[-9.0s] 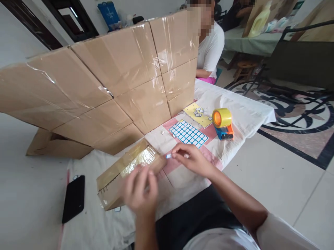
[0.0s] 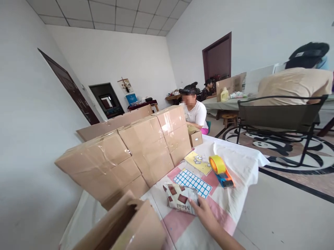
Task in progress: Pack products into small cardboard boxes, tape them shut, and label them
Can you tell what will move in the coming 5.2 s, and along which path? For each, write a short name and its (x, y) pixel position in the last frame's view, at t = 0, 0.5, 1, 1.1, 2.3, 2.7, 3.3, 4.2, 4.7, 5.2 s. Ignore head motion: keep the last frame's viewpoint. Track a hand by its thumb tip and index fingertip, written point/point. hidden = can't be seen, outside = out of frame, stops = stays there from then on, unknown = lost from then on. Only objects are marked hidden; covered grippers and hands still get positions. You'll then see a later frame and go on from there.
small brown cardboard box: hidden (157, 232) (155, 236) (154, 236) (163, 228) (175, 234) (186, 227) (189, 224) (185, 223) (185, 221)
white and brown snack pouch: (181, 198) (180, 163) (149, 242) (149, 238) (142, 200) (144, 200) (147, 207) (176, 222) (170, 221) (171, 201)
right hand: (189, 198)/(187, 196) (194, 162)/(193, 152) (164, 219)/(167, 221) (167, 213)/(171, 217) (166, 180)/(163, 174) (165, 181)/(163, 175) (170, 192)/(173, 192) (205, 205)/(209, 211) (200, 219)/(191, 209) (204, 193)/(195, 186)

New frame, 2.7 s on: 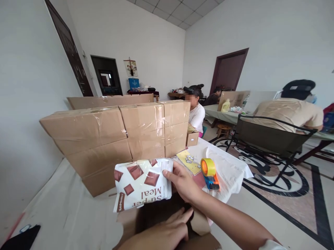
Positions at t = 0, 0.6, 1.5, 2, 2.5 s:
small brown cardboard box: (159, 224) (173, 219) (174, 217) (172, 214) (172, 212)
white and brown snack pouch: (143, 183) (144, 191) (168, 212) (163, 211) (169, 191)
left hand: outside/(197, 230) outside/(193, 232) outside/(187, 226) outside/(179, 221) unknown
right hand: (163, 170)/(161, 164) (165, 182)/(168, 183) (194, 202)/(197, 208) (188, 214)/(180, 203) (196, 190)/(188, 182)

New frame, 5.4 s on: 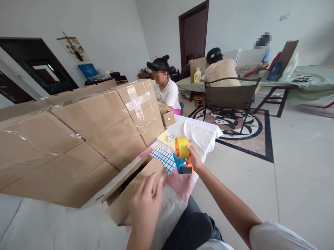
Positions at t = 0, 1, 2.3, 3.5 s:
tape dispenser with yellow tape: (183, 155) (181, 156) (188, 145) (184, 141)
left hand: (162, 180)/(157, 173) (175, 171)/(176, 167) (157, 213)/(157, 209) (129, 193)/(123, 179)
right hand: (187, 144)/(180, 144) (189, 146)/(176, 150) (193, 135)/(190, 140) (125, 171)/(130, 172)

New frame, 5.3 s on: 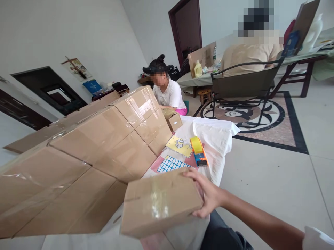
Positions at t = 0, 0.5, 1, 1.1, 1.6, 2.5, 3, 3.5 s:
small brown cardboard box: (161, 201) (177, 162) (148, 222) (138, 234) (137, 238) outside stops
sheet of blue-bordered labels: (172, 165) (172, 165) (172, 165) (172, 165) (173, 176) (168, 184) (172, 183) (180, 182)
small label sticker: hidden hidden hidden hidden hidden hidden (169, 161) (154, 174)
right hand: (196, 218)/(184, 175) (202, 180)/(201, 146) (189, 230)/(168, 183) (179, 234)/(159, 187) (172, 166)/(171, 158) (174, 168)/(178, 178) (179, 176)/(170, 181) (183, 156)/(185, 164)

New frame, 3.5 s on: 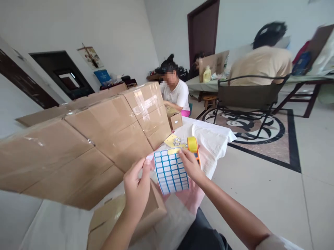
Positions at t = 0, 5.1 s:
small brown cardboard box: (123, 215) (181, 123)
sheet of blue-bordered labels: (171, 171) (172, 161)
right hand: (177, 150)/(179, 158) (188, 133)/(196, 121)

